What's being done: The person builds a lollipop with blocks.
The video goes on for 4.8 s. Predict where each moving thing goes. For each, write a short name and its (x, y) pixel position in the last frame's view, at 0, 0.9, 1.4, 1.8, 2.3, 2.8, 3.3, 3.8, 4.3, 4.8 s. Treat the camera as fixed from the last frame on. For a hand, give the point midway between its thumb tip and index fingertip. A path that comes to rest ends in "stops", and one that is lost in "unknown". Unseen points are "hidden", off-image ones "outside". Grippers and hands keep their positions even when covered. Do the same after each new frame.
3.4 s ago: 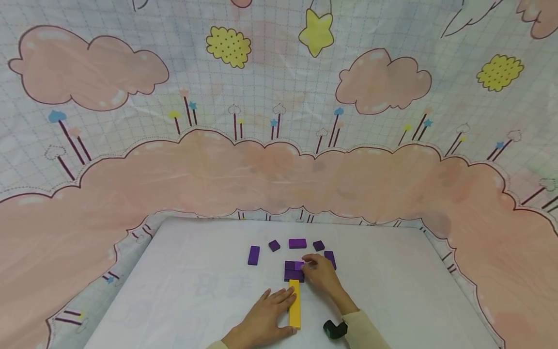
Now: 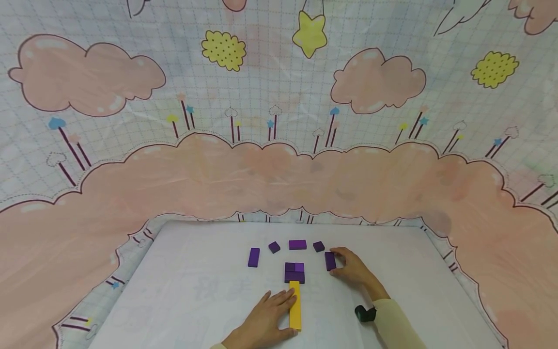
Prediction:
dark purple rectangular block: (330, 261) (329, 260) (324, 261) (320, 260) (316, 258) (313, 260) (312, 265) stops
right hand: (324, 261) (322, 261) (317, 261) (314, 260) (309, 258) (307, 261) (304, 264) stops

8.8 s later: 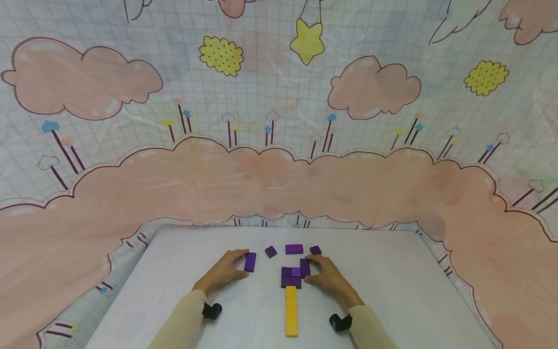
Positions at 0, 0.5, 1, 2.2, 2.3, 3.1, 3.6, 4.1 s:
purple rectangular block: (250, 262) (250, 263) (250, 263) (255, 266) (256, 267) (269, 266) (274, 266) (277, 267)
left hand: (243, 262) (244, 263) (244, 262) (249, 265) (251, 266) (264, 265) (269, 265) (271, 266)

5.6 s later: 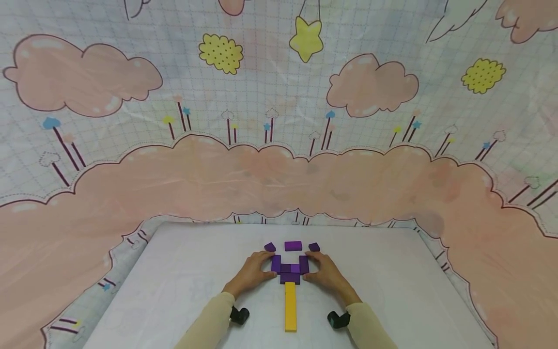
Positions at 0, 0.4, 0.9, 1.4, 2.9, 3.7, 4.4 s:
right hand: (298, 265) (300, 263) (307, 254) (312, 246) (312, 248) (311, 249) (304, 248)

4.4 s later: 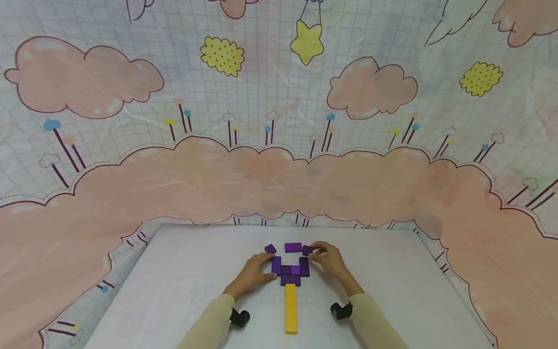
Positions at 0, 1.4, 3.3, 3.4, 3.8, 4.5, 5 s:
small dark purple square block: (307, 250) (292, 256) (286, 261) stops
right hand: (304, 251) (289, 256) (283, 260) (283, 260) (284, 258) (286, 247) (276, 245)

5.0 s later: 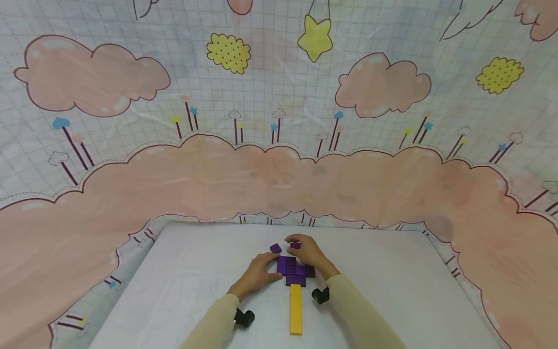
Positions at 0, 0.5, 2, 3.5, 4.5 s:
small purple square block: (276, 248) (276, 248) (279, 243) (287, 249) (299, 254)
right hand: (281, 245) (273, 244) (274, 242) (284, 248) (294, 254)

